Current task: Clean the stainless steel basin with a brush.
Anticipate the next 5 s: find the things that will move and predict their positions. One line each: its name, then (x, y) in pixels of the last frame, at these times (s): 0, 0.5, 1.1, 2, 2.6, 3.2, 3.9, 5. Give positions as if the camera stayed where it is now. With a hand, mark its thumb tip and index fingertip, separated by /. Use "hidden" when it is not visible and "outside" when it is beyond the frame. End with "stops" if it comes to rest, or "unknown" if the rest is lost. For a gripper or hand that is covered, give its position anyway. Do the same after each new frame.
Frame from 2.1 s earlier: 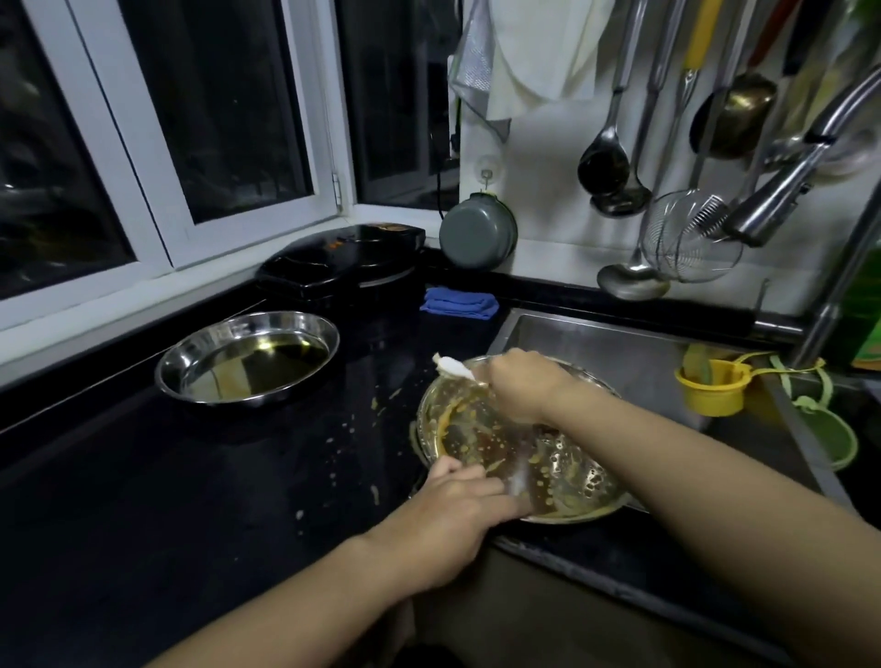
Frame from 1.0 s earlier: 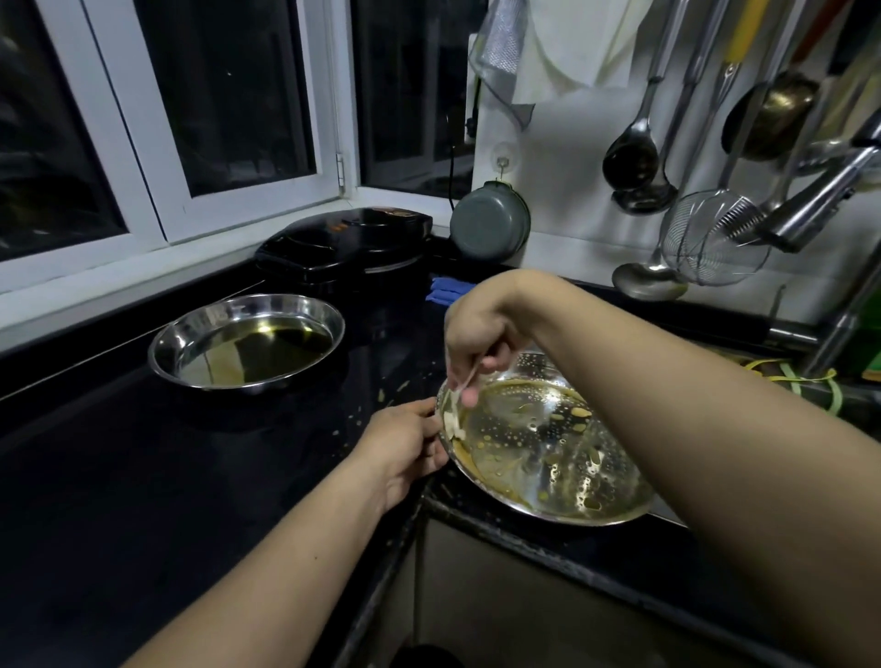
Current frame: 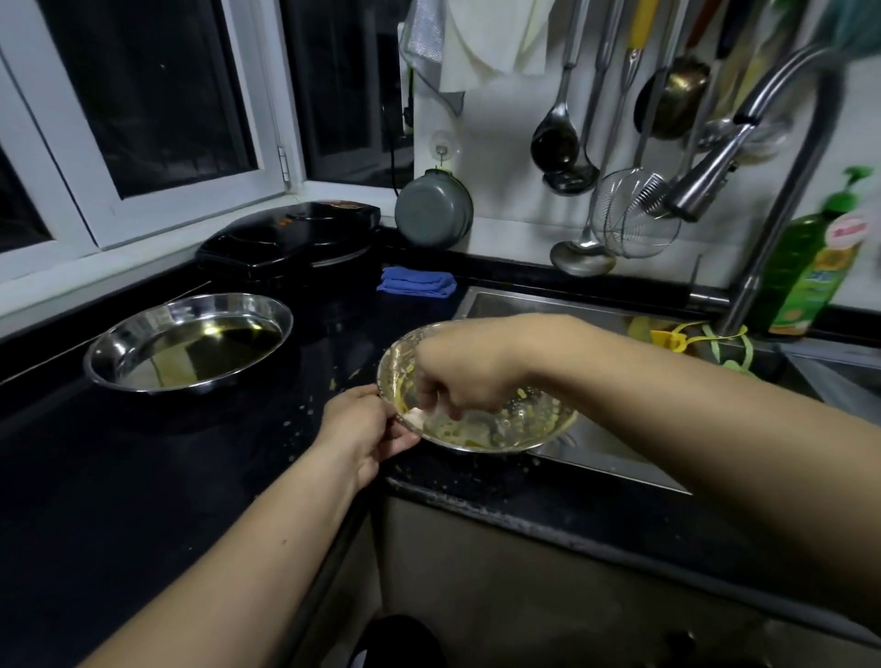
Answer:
round stainless steel basin: (476, 397) (482, 385) (469, 384) (476, 382) (373, 313) (380, 377) (389, 388) (389, 387)
white scrubbing brush: (420, 410) (598, 356) (589, 357) (626, 380) (589, 327) (533, 357) (505, 391) (439, 399)
left hand: (392, 415)/(403, 392) (519, 450)/(502, 444) (496, 459)/(476, 457) (495, 456)/(476, 463) (289, 298)/(329, 296) (297, 393)/(319, 380) (311, 387)/(304, 378) (344, 391)/(344, 365)
right hand: (457, 399)/(431, 411) (649, 342)/(597, 343) (612, 358)/(588, 355) (649, 381)/(620, 370) (598, 344)/(589, 347) (542, 375)/(536, 383) (511, 390)/(497, 381) (476, 403)/(437, 389)

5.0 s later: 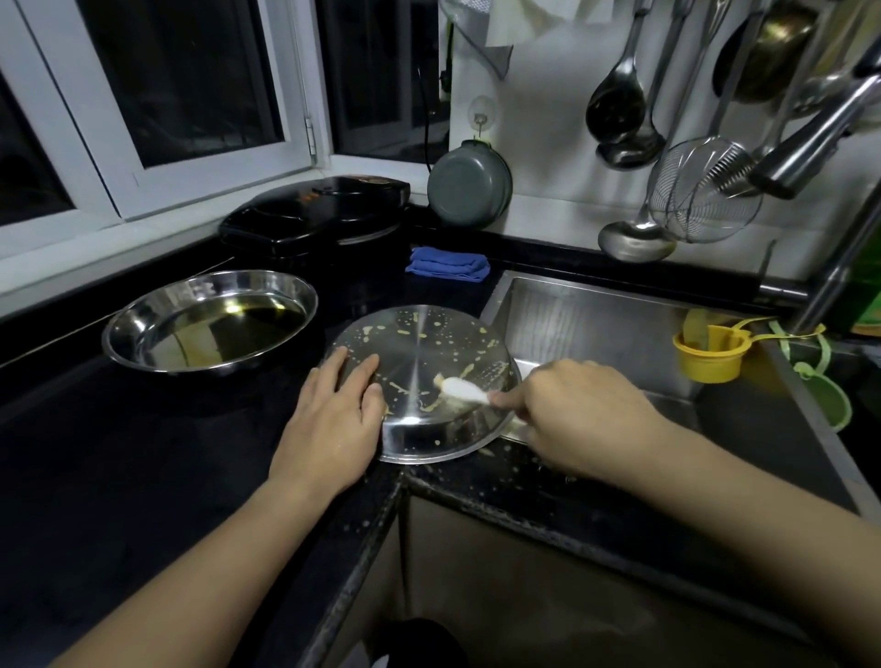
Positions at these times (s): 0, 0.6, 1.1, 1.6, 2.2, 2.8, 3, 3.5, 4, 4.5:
white scrubbing brush: (479, 397) (507, 355) (501, 361) (483, 394) (455, 401) (423, 397) (445, 393) (444, 399) (387, 394) (357, 363)
left hand: (373, 382)/(372, 352) (373, 385)/(369, 353) (369, 382)/(367, 353) (370, 382)/(368, 352) (372, 381)/(367, 350) (328, 392)/(327, 351) (326, 413)/(335, 369) (324, 413)/(311, 378) (325, 412)/(313, 374) (334, 416)/(313, 369)
right hand: (522, 404)/(477, 384) (515, 347)/(548, 385) (502, 355)/(545, 378) (493, 388)/(525, 408) (456, 398)/(479, 404) (423, 396)/(458, 403) (440, 391)/(463, 401) (440, 399)/(477, 406) (383, 393)/(428, 392) (358, 363)/(400, 364)

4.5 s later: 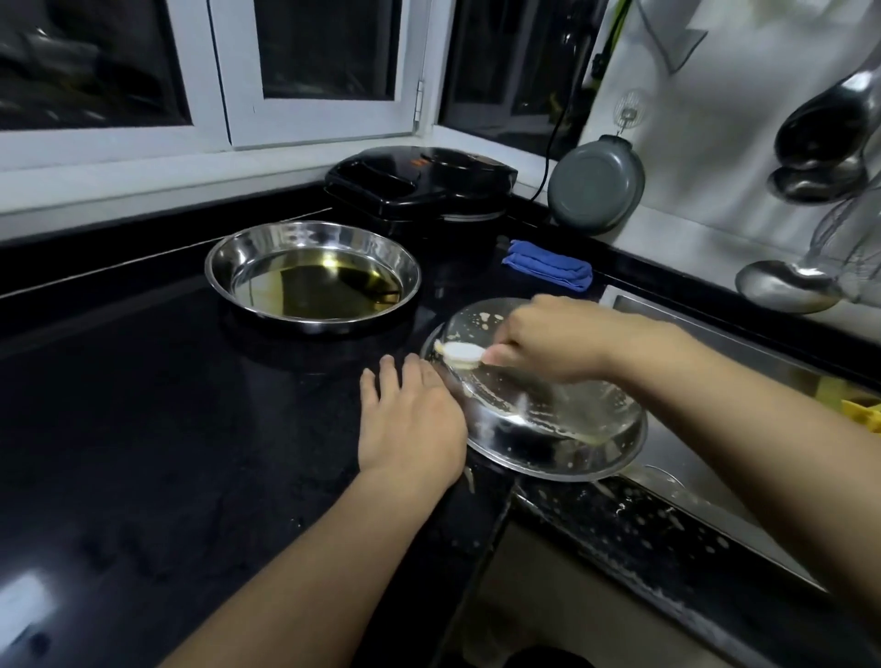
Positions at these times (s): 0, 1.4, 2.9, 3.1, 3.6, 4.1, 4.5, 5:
round stainless steel basin: (531, 395) (536, 391) (538, 389) (538, 391) (535, 383) (530, 382) (546, 389) (548, 385)
white scrubbing brush: (476, 354) (479, 340) (560, 336) (530, 364) (533, 399) (560, 399) (660, 366) (640, 416)
left hand: (434, 405)/(418, 348) (441, 405)/(419, 342) (437, 401)/(423, 347) (437, 397)/(422, 344) (435, 401)/(421, 345) (434, 403)/(421, 345) (445, 390)/(444, 335) (526, 401)/(531, 379)
right hand: (478, 354)/(524, 366) (486, 336)/(527, 350) (558, 336)/(595, 354) (533, 367)/(570, 387) (540, 396)/(591, 419) (571, 399)/(618, 425) (676, 374)/(674, 386) (680, 436)/(636, 401)

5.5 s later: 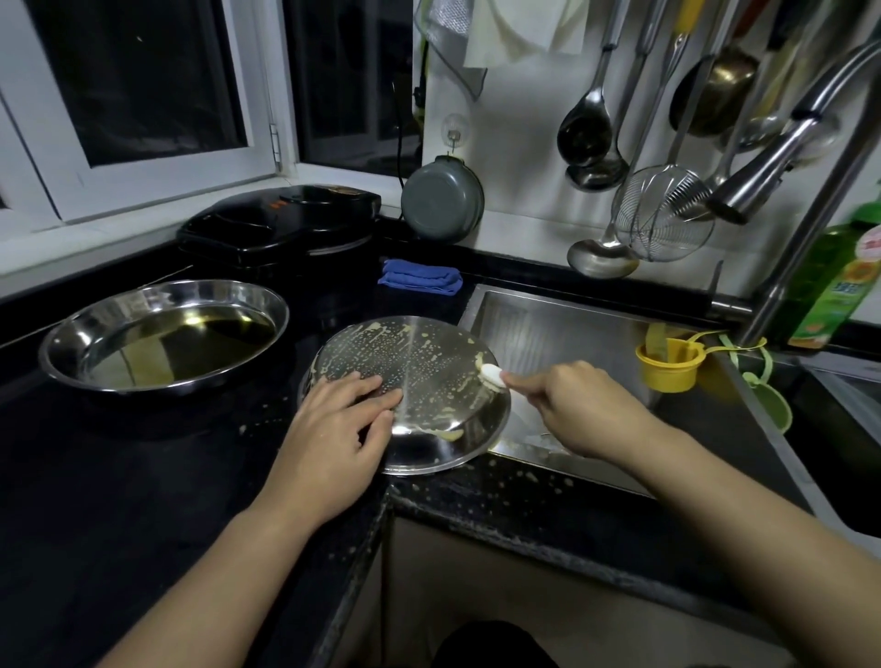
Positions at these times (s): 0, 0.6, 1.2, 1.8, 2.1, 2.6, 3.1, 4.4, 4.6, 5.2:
round stainless steel basin: (406, 391) (406, 390) (405, 390) (405, 390) (405, 390) (406, 390) (404, 390) (412, 388) (416, 390) (430, 387)
white scrubbing brush: (498, 379) (481, 342) (459, 367) (455, 341) (453, 335) (426, 324) (390, 323) (502, 363) (505, 381) (499, 412)
left hand: (384, 410)/(398, 390) (387, 405)/(404, 387) (385, 404)/(402, 388) (387, 403)/(404, 387) (385, 402)/(404, 385) (386, 401)/(405, 386) (384, 400)/(404, 384) (423, 429)/(403, 371) (429, 443)/(402, 373) (431, 453)/(406, 378)
right hand: (532, 387)/(495, 366) (511, 346)/(478, 335) (487, 365)/(457, 361) (470, 345)/(458, 338) (475, 340)/(457, 336) (454, 325)/(431, 324) (422, 325)/(401, 329) (524, 370)/(495, 351) (524, 397)/(499, 367) (552, 433)/(500, 405)

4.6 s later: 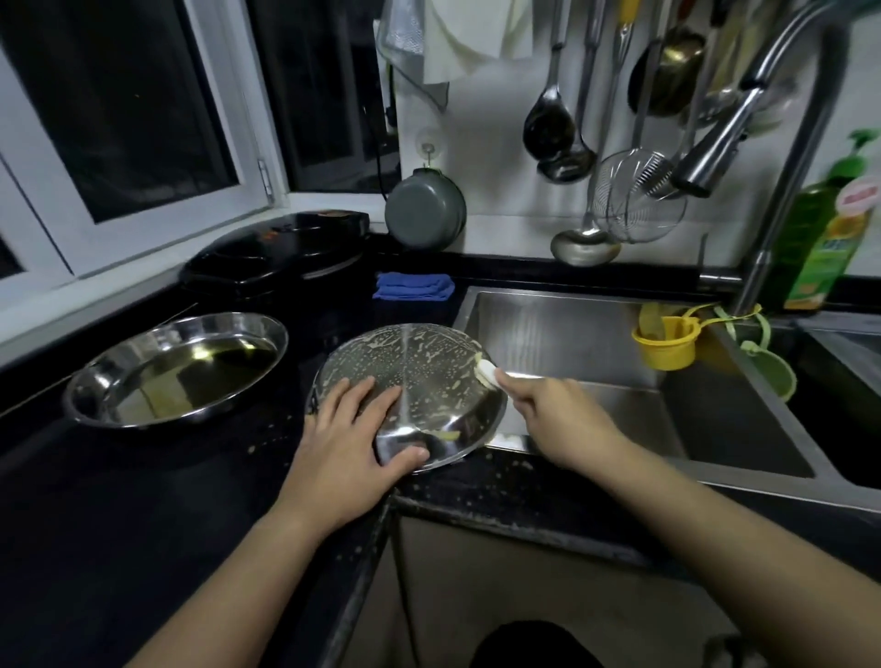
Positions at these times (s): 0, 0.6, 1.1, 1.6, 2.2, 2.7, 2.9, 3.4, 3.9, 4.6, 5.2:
round stainless steel basin: (407, 395) (420, 391) (422, 391) (429, 388) (422, 388) (424, 387) (421, 388) (420, 387) (404, 387) stops
white scrubbing brush: (494, 377) (490, 408) (472, 444) (507, 424) (512, 408) (496, 384) (500, 385) (505, 381) (502, 388) (489, 382) (487, 364)
left hand: (423, 445)/(394, 381) (426, 454)/(398, 385) (411, 438)/(402, 390) (420, 407)/(405, 404) (438, 383)/(425, 358) (417, 386)/(424, 363) (424, 382)/(426, 362) (459, 374)/(438, 354) (418, 422)/(420, 370) (416, 378)/(426, 369) (419, 379)/(428, 371)
right hand: (513, 391)/(487, 365) (544, 423)/(489, 401) (507, 434)/(457, 438) (533, 419)/(492, 418) (519, 403)/(512, 403) (505, 380)/(497, 377) (505, 380)/(495, 376) (511, 371)/(499, 369) (510, 373)/(494, 375) (489, 365)/(487, 368) (494, 364)/(496, 374)

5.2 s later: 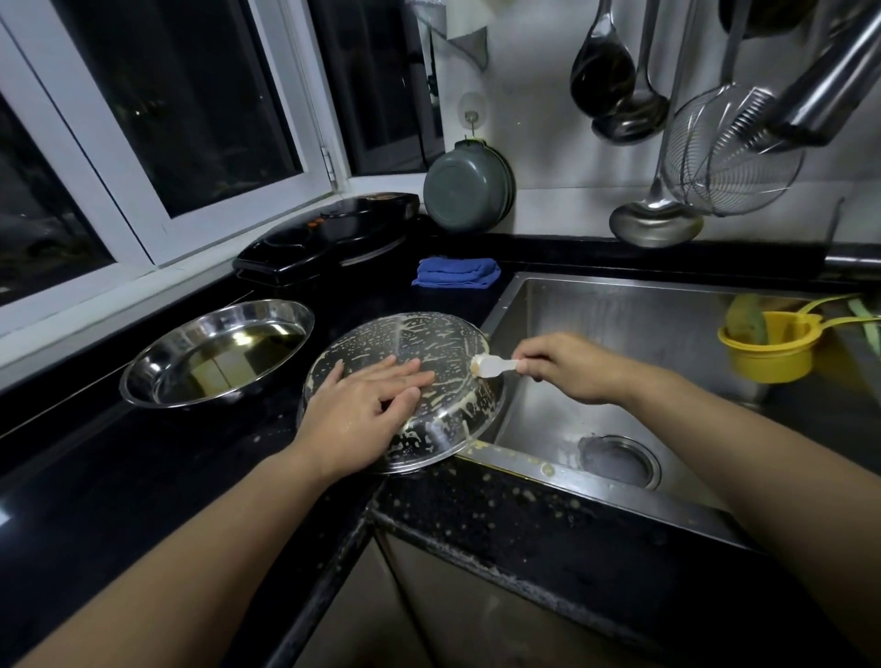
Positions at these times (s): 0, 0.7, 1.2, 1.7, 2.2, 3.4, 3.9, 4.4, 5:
round stainless steel basin: (402, 390) (414, 397) (409, 395) (412, 395) (424, 393) (444, 386) stops
white scrubbing brush: (509, 365) (524, 390) (517, 426) (540, 403) (540, 367) (574, 401) (549, 412) (575, 415) (571, 416)
left hand: (417, 381)/(435, 370) (412, 396)/(431, 387) (423, 379)/(436, 379) (428, 388)/(436, 379) (439, 391)/(453, 385) (459, 369)/(444, 340) (460, 369)/(445, 340) (460, 373)/(446, 343) (449, 382)/(450, 348)
right hand: (517, 365)/(520, 377) (527, 393)/(533, 408) (518, 431)/(525, 450) (531, 401)/(535, 420) (522, 368)/(529, 384) (560, 393)/(568, 412) (552, 415)/(565, 438) (558, 412)/(569, 434) (561, 412)/(565, 433)

